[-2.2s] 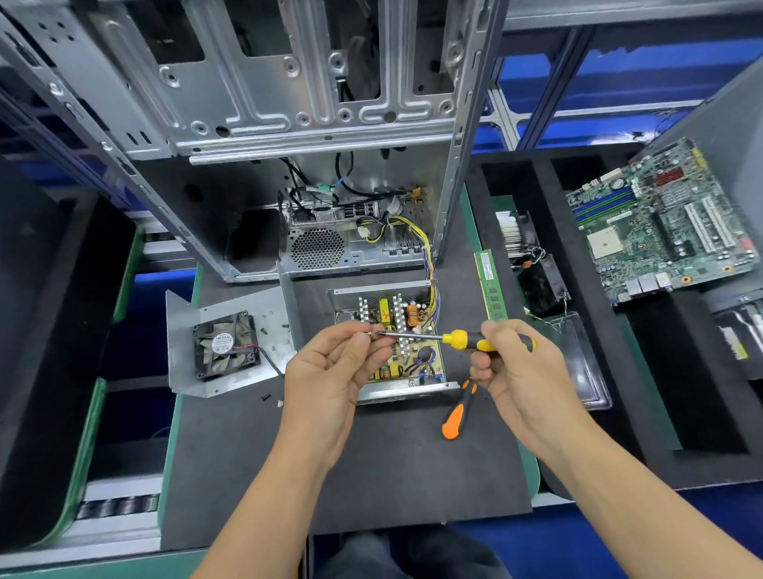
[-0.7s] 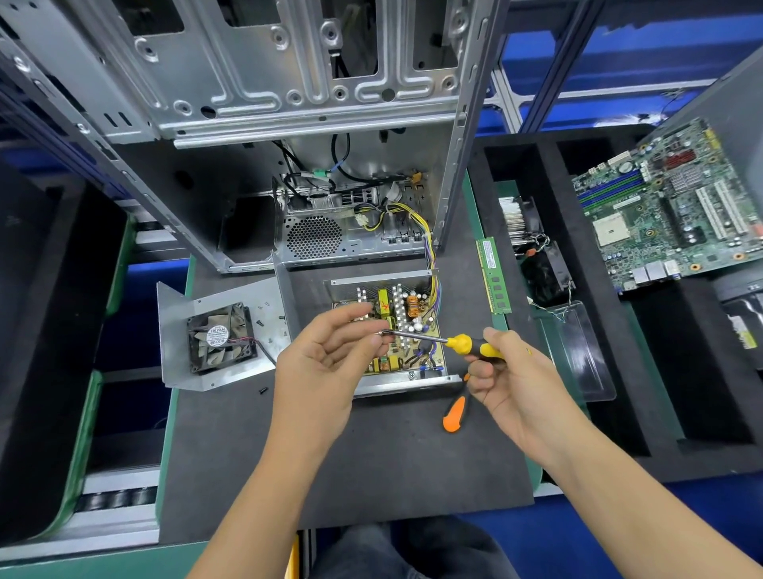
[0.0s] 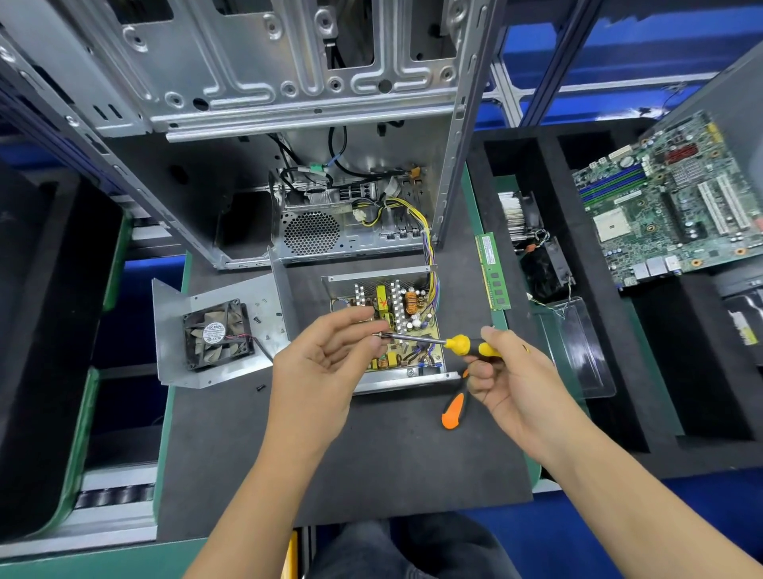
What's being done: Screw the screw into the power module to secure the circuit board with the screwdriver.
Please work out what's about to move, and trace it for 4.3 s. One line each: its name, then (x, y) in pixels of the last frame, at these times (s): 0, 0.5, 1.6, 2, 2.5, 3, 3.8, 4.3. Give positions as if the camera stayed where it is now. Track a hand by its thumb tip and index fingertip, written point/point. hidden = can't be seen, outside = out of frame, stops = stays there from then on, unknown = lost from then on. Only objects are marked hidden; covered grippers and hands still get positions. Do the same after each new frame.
yellow and black screwdriver: (459, 345) (461, 348) (532, 335) (512, 313) (493, 302) (486, 299) (465, 292) (456, 281)
power module with circuit board: (392, 328) (392, 328) (391, 332) (385, 346) stops
small screw: (383, 334) (383, 342) (467, 306) (453, 303) (449, 303) (447, 302) hidden hidden
left hand: (378, 337)/(374, 307) (385, 352)/(378, 320) (427, 263)/(408, 264) (427, 266)/(402, 279) stops
right hand: (476, 329)/(488, 350) (480, 326)/(481, 347) (556, 327)/(547, 339) (542, 298)/(545, 313) (512, 282)/(522, 297) (501, 278)/(513, 293) (469, 291)/(468, 277) (459, 271)/(456, 266)

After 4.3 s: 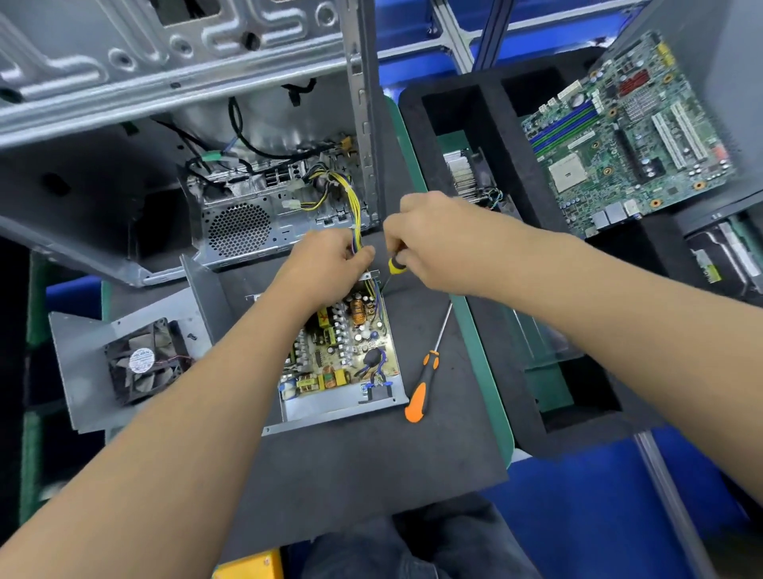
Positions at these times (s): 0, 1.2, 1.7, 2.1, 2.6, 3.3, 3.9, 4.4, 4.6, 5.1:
left hand: (369, 244)/(344, 265) (368, 244)/(344, 263) (371, 245)/(344, 264) (376, 245)/(344, 264) (368, 249)/(341, 264) (371, 249)/(360, 261) (371, 249)/(358, 260) (372, 248)/(354, 262) (372, 248)/(352, 264) (373, 253)/(346, 262)
right hand: (397, 254)/(394, 247) (390, 259)/(398, 244) (385, 245)/(408, 238) (377, 248)/(417, 246) (379, 260)/(391, 242) (391, 247)/(416, 253) (391, 275)/(402, 252) (390, 274)/(408, 256) (400, 269)/(402, 262) (387, 261)/(391, 261)

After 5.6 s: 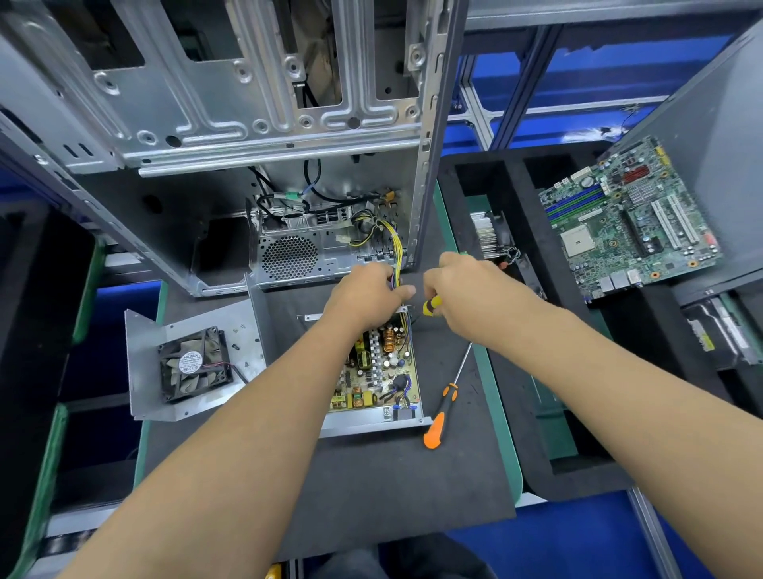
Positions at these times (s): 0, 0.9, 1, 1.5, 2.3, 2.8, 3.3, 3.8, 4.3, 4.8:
yellow and black screwdriver: (430, 307) (438, 309) (436, 316) (438, 316) (489, 323) (438, 316) stops
black cooling fan: (194, 364) (194, 364) (194, 364) (194, 364) (194, 364) (209, 357) (219, 352) (290, 346) (345, 374) (342, 403)
left hand: (409, 285)/(391, 294) (415, 282)/(397, 280) (411, 278)/(398, 286) (368, 265)/(370, 273) (315, 284)/(322, 285) (225, 370)/(198, 305) (209, 381)/(207, 316) (320, 380)/(269, 299) (333, 352)/(325, 335) (351, 422)/(329, 399)
right hand: (436, 300)/(432, 294) (448, 308)/(448, 296) (433, 303)/(458, 306) (430, 293)/(467, 308) (509, 325)/(497, 328) (434, 333)/(445, 327) (455, 323)/(461, 312) (341, 354)/(328, 364) (398, 320)/(392, 329) (395, 352)/(391, 370)

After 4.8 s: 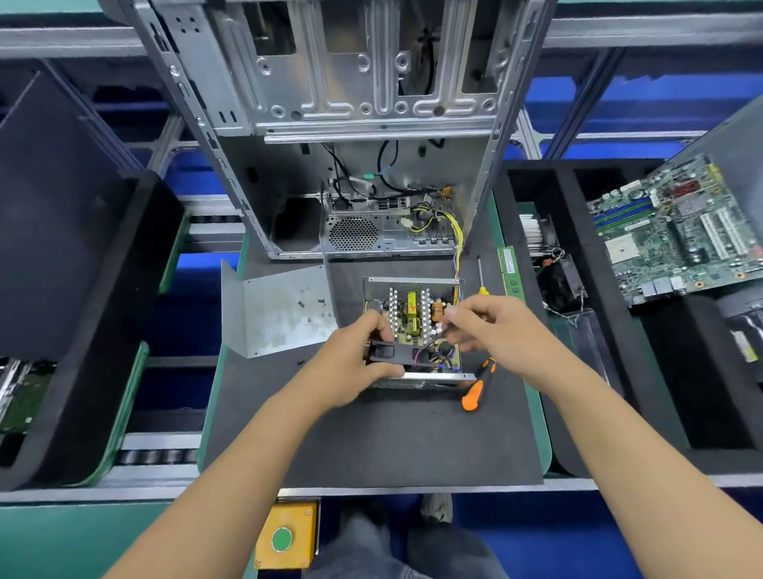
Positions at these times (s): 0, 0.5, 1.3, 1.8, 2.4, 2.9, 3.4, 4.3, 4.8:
black cooling fan: (395, 353) (398, 360) (400, 362) (400, 364) (400, 369) stops
left hand: (401, 370)/(387, 344) (394, 358)/(401, 343) (393, 359)/(409, 345) (418, 389)/(412, 347) (411, 388)/(408, 356) (411, 383)/(408, 365) (411, 384)/(417, 353) (412, 385)/(413, 361) (413, 385)/(412, 363)
right hand: (449, 310)/(443, 326) (454, 340)/(457, 350) (450, 332)/(450, 341) (450, 330)/(448, 341) (464, 349)/(460, 347) (472, 341)/(461, 344) (454, 329)/(451, 335) (455, 354)/(456, 352) (455, 364)/(456, 361)

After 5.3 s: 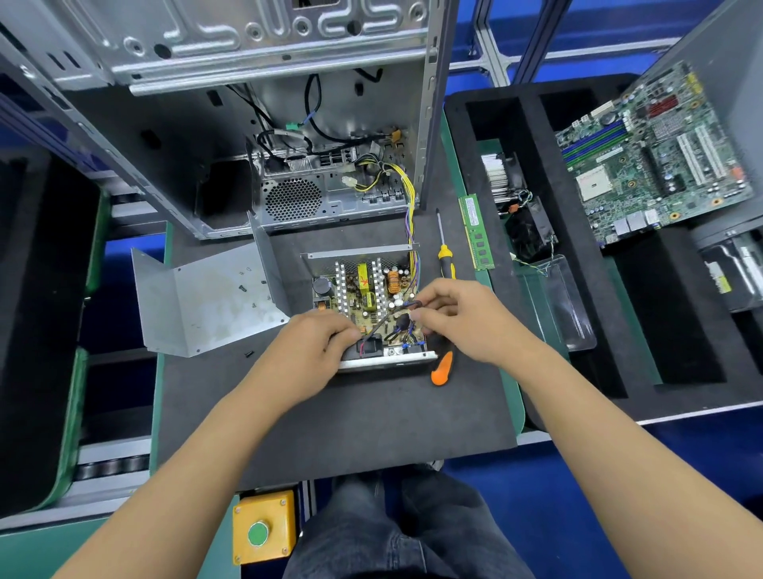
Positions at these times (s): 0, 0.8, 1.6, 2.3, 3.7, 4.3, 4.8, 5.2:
black cooling fan: (361, 347) (178, 271) (197, 302) (154, 311) (174, 310) (177, 309) (180, 314) (180, 314)
left hand: (350, 329)/(348, 348) (125, 247)/(188, 249) (188, 302)/(166, 264) (228, 329)/(235, 316) (254, 300)/(258, 308) (247, 313)/(258, 311) (264, 345)/(268, 344) (289, 372)/(294, 364)
right hand: (413, 313)/(414, 311) (356, 255)/(350, 247) (372, 276)/(361, 275) (384, 277)/(371, 276) (390, 285)/(380, 283) (389, 288)/(379, 285) (368, 350)/(375, 321) (407, 371)/(397, 343)

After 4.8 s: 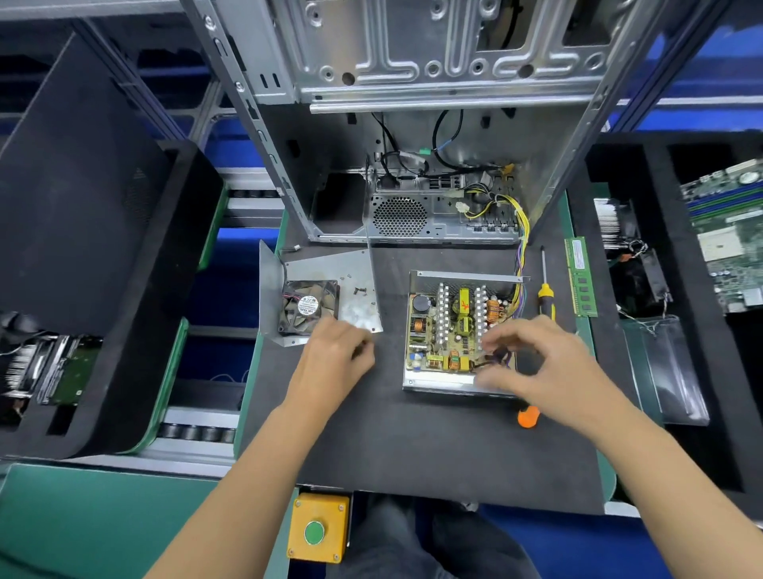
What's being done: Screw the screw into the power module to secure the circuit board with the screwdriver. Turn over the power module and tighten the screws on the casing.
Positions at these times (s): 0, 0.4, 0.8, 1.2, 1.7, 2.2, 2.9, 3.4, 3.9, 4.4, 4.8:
power module with circuit board: (463, 332) (463, 332) (465, 338) (465, 335) (464, 333) (477, 339) (476, 314) stops
small dark screw: (339, 356) (339, 356) (339, 356) (339, 356) (339, 356) (339, 356) (339, 356) (389, 347) (454, 336) (543, 322) (539, 318)
left hand: (355, 350)/(361, 350) (375, 382)/(381, 375) (447, 391)/(446, 379) (491, 399)/(499, 361) (482, 393)/(500, 373) (500, 344)/(513, 305) (509, 307)/(517, 305) (507, 306)/(518, 302) (504, 306)/(521, 304) (508, 301)/(523, 299) (506, 303)/(517, 297)
right hand: (475, 379)/(482, 351) (499, 407)/(493, 376) (520, 405)/(512, 384) (518, 407)/(512, 383) (519, 404)/(510, 382) (537, 344)/(527, 344) (399, 399)/(399, 385) (384, 424)/(384, 405) (457, 388)/(451, 387) (544, 318)/(580, 302) (540, 318)/(558, 305)

